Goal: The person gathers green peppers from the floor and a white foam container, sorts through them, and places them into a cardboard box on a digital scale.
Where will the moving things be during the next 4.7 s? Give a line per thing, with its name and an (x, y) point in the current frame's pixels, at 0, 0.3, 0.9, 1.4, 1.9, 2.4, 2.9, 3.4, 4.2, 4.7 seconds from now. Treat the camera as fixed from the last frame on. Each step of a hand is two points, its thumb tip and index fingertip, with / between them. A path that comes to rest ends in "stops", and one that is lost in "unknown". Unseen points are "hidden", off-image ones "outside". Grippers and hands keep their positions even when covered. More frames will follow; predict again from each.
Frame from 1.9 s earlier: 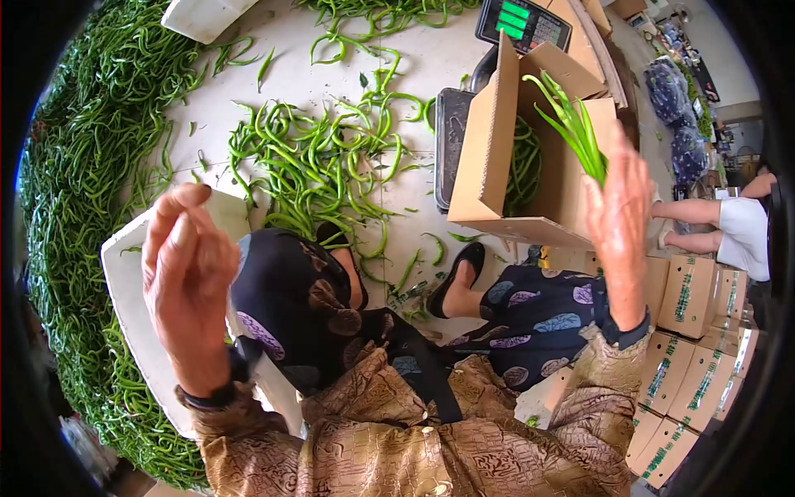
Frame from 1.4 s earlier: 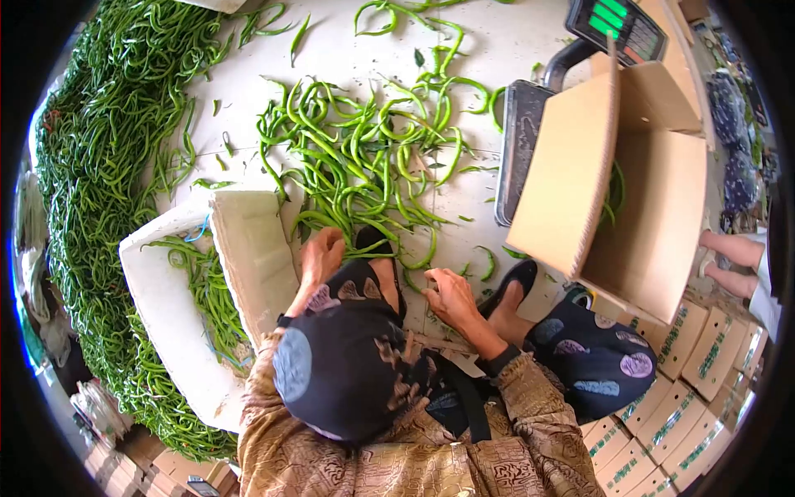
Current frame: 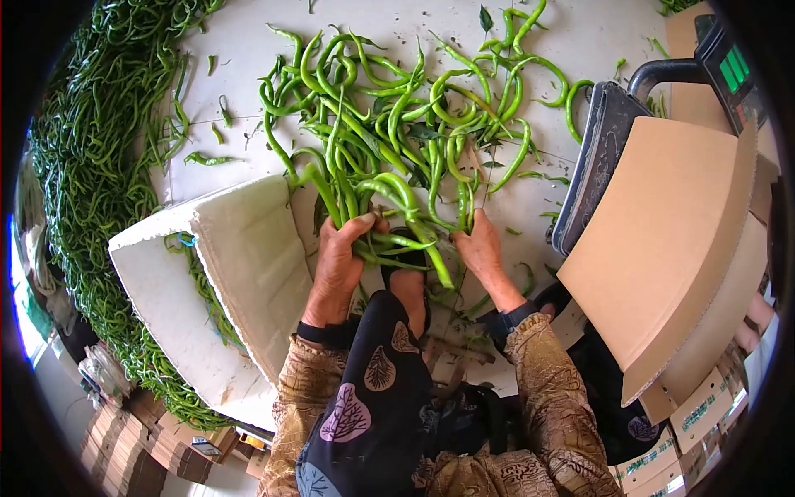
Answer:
large bunch of green peppers: (354, 211) (373, 228) (409, 198) (435, 169) hidden outside outside (534, 490) (509, 459) (513, 480)
few curved green peppers: (465, 209) (454, 214) (439, 227) (529, 256) (601, 419) hidden hidden hidden hidden hidden
handful of long green peppers: hidden hidden hidden hidden hidden hidden outside (622, 487) outside (593, 473)
left hand: (368, 217)/(369, 203) (388, 237)/(394, 222) (424, 214)/(416, 206) (449, 231)/(450, 197) unknown
right hand: (458, 230)/(468, 219) (449, 235)/(457, 216) (433, 224)/(424, 217) (534, 254)/(509, 229) (587, 433)/(581, 410) unknown

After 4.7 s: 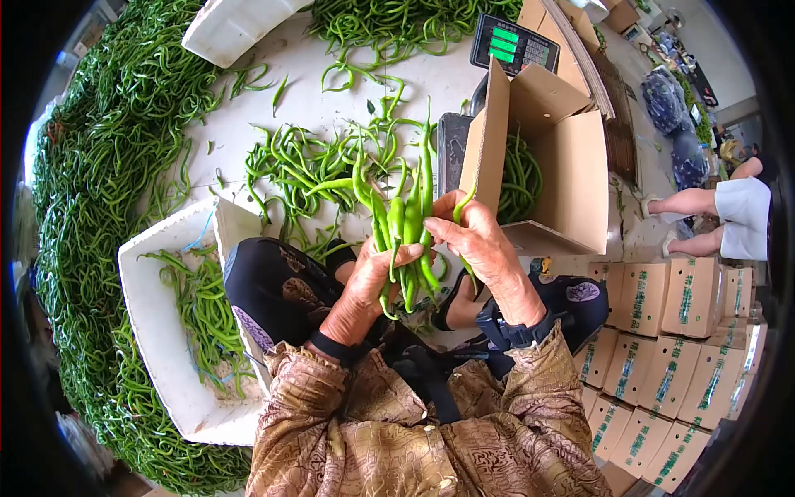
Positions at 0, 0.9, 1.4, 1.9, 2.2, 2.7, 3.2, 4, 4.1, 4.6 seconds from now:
large bunch of green peppers: (397, 236) (386, 231) (399, 237) (385, 235) (393, 232) (402, 245) (392, 238) (388, 245) (396, 247) (424, 250)
handful of long green peppers: (461, 221) (478, 218) (473, 229) (480, 217) (509, 205) hidden hidden hidden hidden hidden
curled green pepper: hidden (372, 204) (389, 207) (377, 202) (389, 204) (399, 212) (447, 183) hidden hidden hidden
left hand: (418, 246)/(424, 232) (410, 240)/(410, 222) (417, 243)/(424, 229) (404, 234)/(415, 225) (408, 237)/(423, 224) (423, 253)/(439, 239) (405, 233)/(418, 223) (405, 233)/(422, 232) (408, 236)/(421, 235) (446, 274)/(455, 263)
right hand: (429, 222)/(427, 210) (460, 228)/(451, 226) (448, 234)/(447, 223) (464, 203)/(462, 206) (497, 195)/(492, 194) (509, 182)/(522, 156) (444, 208)/(454, 203) (424, 280)/(433, 246) (425, 280)/(431, 253) (437, 257)/(438, 249)

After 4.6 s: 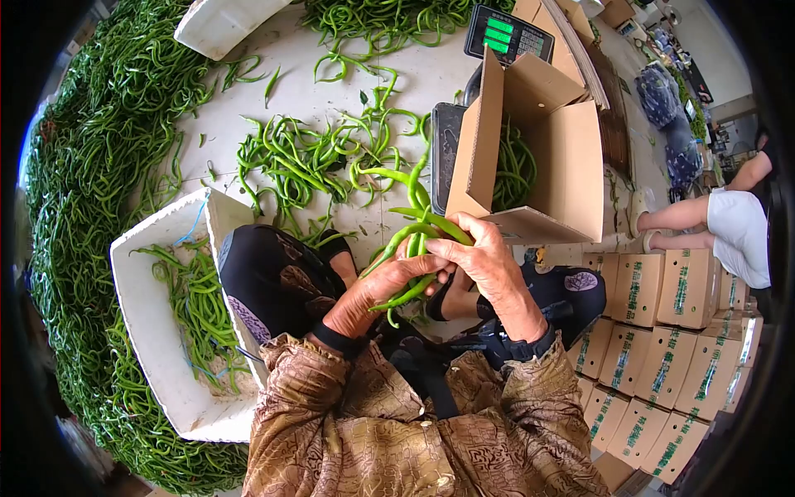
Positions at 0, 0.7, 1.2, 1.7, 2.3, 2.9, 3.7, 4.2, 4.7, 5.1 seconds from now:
large bunch of green peppers: (420, 236) (434, 234) (457, 231) (462, 227) (427, 242) (489, 214) (504, 204) (522, 157) hidden hidden
left hand: (443, 260)/(451, 250) (449, 274)/(451, 262) (439, 249)/(454, 240) (407, 218)/(420, 211) (391, 176)/(406, 177) (370, 261)/(411, 261) (358, 278)/(365, 249) (254, 249)/(254, 234) (307, 279)/(297, 265) (312, 261)/(302, 236)
right hand: (434, 243)/(434, 236) (437, 243)/(439, 227) (460, 232)/(459, 220) (453, 221)/(456, 214) (415, 258)/(408, 236) (498, 198)/(467, 181) (513, 217)/(484, 172) (595, 167)/(601, 163) (394, 272)/(403, 270) (378, 272)/(379, 261)

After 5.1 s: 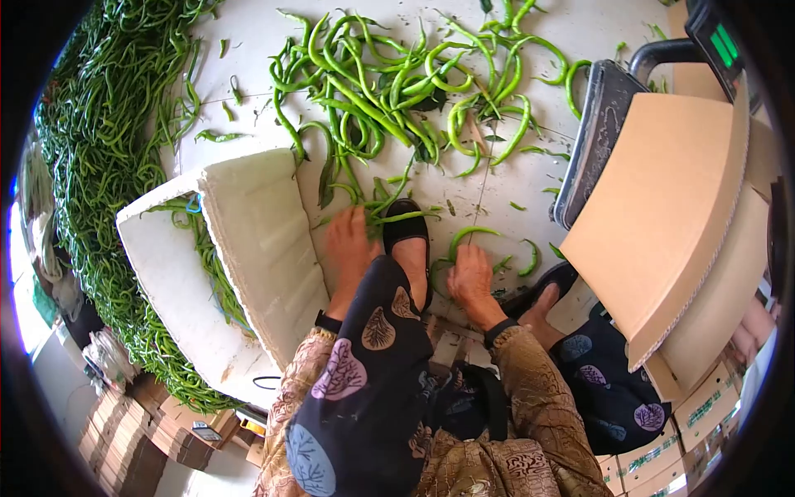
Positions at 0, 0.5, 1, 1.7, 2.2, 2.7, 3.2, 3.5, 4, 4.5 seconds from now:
few curved green peppers: (467, 236) (500, 207) (519, 207) (489, 216) (474, 229) (468, 232) (464, 235) (463, 236) (463, 252) (468, 257)
loose bunch of green peppers: hidden hidden hidden hidden hidden (508, 1) (523, 93) (511, 48) (484, 89) (458, 141)
left hand: (372, 241)/(362, 209) (396, 216)/(389, 198) (542, 52)/(538, 43) (488, 132)/(497, 121) (509, 38)/(506, 3) (502, 13)/(501, 2) (508, 87)/(515, 80) (501, 69)/(498, 48) (498, 124)/(488, 110) (459, 164)/(458, 145)
right hand: (456, 267)/(461, 254) (500, 212)/(500, 223) (514, 212)/(515, 221) (488, 224)/(492, 223) (468, 236)/(474, 229) (461, 238)/(468, 231) (456, 240)/(462, 235) (457, 241)/(462, 238) (459, 261)/(465, 252) (462, 265)/(468, 255)

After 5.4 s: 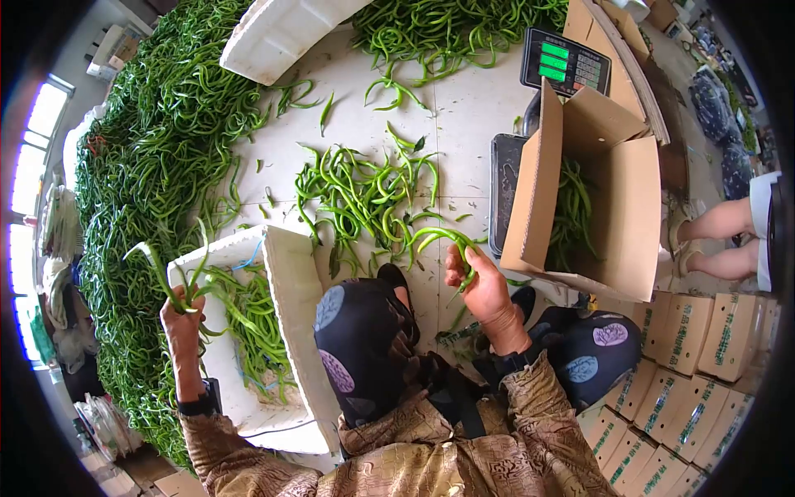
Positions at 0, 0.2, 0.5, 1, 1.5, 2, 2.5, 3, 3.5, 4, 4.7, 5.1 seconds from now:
few curved green peppers: (457, 245) (459, 242) (500, 261) (229, 404) (503, 286) (465, 290) (503, 289) (509, 293) (511, 297) (419, 290) (478, 310) hidden
loose bunch of green peppers: (181, 296) (166, 305) (292, 307) (325, 324) (273, 355) (375, 318) (405, 323) (413, 324) (416, 321) (395, 325) (394, 317) (471, 316)
left hand: (199, 298)/(194, 289) (176, 299)/(174, 284) (309, 297)/(305, 273) (352, 350)/(352, 308) (279, 352)/(277, 320) (411, 333)/(410, 316) (440, 339)/(446, 310) (425, 308)/(441, 295) (423, 301)/(443, 284) (393, 311)/(417, 278) (422, 330)/(429, 271) (459, 349)/(457, 324)
right hand: (470, 248)/(453, 249) (472, 260)/(453, 252) (509, 282)/(492, 263) (264, 411)/(228, 370) (511, 332)/(480, 312) (463, 302)/(448, 292) (497, 290)/(487, 282) (509, 285)/(499, 282) (505, 290)/(501, 278) (382, 306)/(388, 271) (476, 305)/(464, 293) (493, 310)/(479, 294)

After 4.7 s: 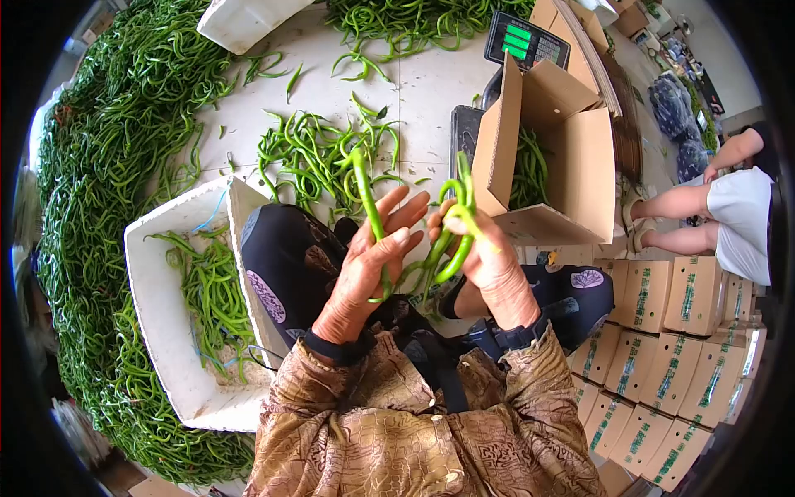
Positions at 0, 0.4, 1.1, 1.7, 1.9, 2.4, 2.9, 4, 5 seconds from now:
loose bunch of green peppers: (375, 230) (452, 226) (453, 196) (474, 199) (475, 202) (506, 224) (520, 225) (577, 147) (629, 190)
long green pepper: hidden hidden hidden (505, 176) (521, 178) (555, 214) (565, 222) (654, 198) (636, 252)
left hand: (408, 233)/(407, 190) (441, 267)/(436, 243) (474, 221)/(460, 189) (475, 207)/(478, 179) (466, 195)/(486, 162) (508, 222)/(518, 199) (523, 228)/(528, 211) (577, 134)/(577, 126) (602, 277)/(612, 260)
right hand: (456, 216)/(442, 209) (476, 210)/(460, 201) (436, 216)/(457, 171) (489, 271)/(498, 230) (573, 248)/(563, 230) (585, 240)/(567, 216) (587, 240)/(575, 223) (678, 206)/(675, 202) (650, 233)/(639, 224)

